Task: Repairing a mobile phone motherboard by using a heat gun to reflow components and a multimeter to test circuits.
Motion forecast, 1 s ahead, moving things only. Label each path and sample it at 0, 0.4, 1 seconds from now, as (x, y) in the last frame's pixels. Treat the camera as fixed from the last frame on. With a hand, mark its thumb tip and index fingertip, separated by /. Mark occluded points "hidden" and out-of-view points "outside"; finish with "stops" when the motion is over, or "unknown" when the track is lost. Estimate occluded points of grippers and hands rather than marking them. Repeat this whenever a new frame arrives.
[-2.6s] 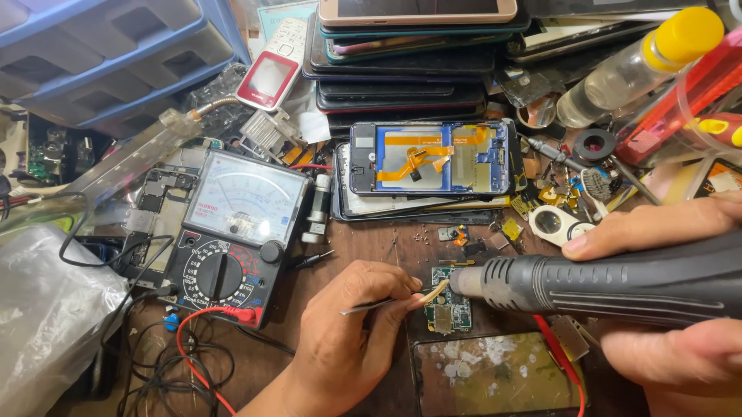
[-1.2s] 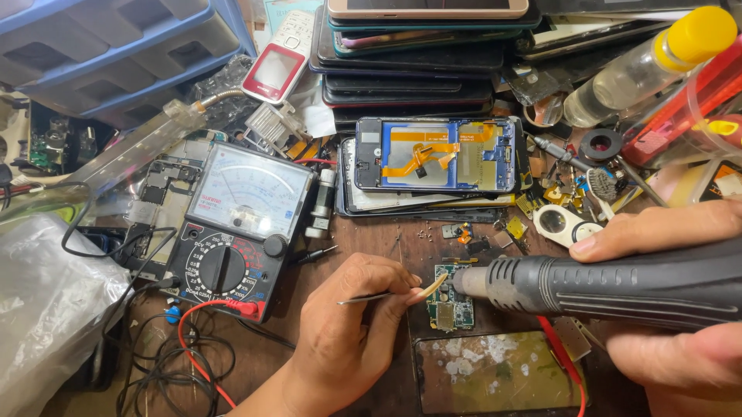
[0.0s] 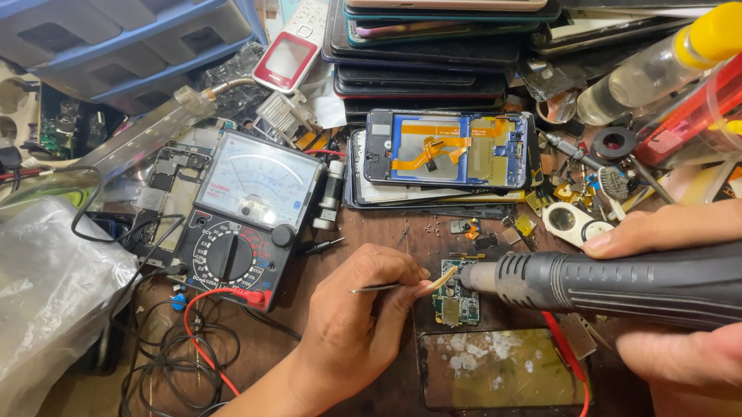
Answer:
right hand: (727, 283)/(615, 244) (678, 251)/(618, 247) (663, 278)/(611, 264)

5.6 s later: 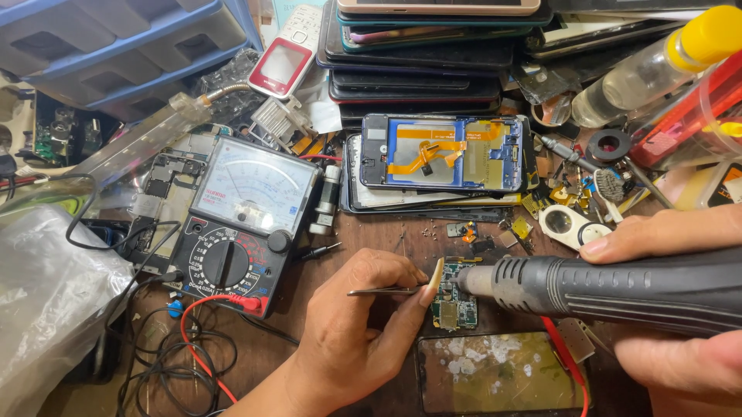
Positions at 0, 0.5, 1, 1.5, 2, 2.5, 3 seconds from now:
black hot air gun: (614, 291) (613, 294) (628, 287) (633, 284) (629, 282) stops
thin metal tweezers: (392, 291) (389, 293) (361, 273) (374, 267) stops
left hand: (426, 291)/(410, 282) (423, 295)/(407, 283) (389, 270)/(376, 264) (397, 264)/(385, 256) (398, 261)/(389, 254) (397, 260)/(387, 255) (398, 265)/(388, 262)
right hand: (647, 240)/(694, 279) (665, 237)/(729, 260) (679, 289)/(676, 293) (673, 244)/(735, 310) (667, 245)/(730, 302) (675, 266)/(697, 277) (668, 265)/(718, 288)

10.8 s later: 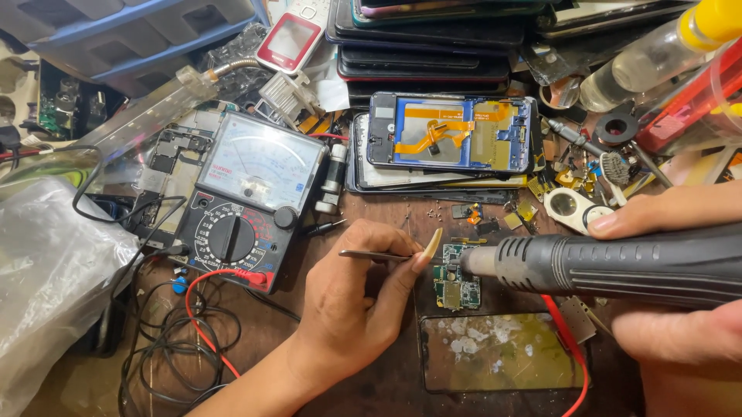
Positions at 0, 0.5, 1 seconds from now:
right hand: (681, 230)/(623, 226) (648, 278)/(632, 312) (609, 297)/(614, 229)

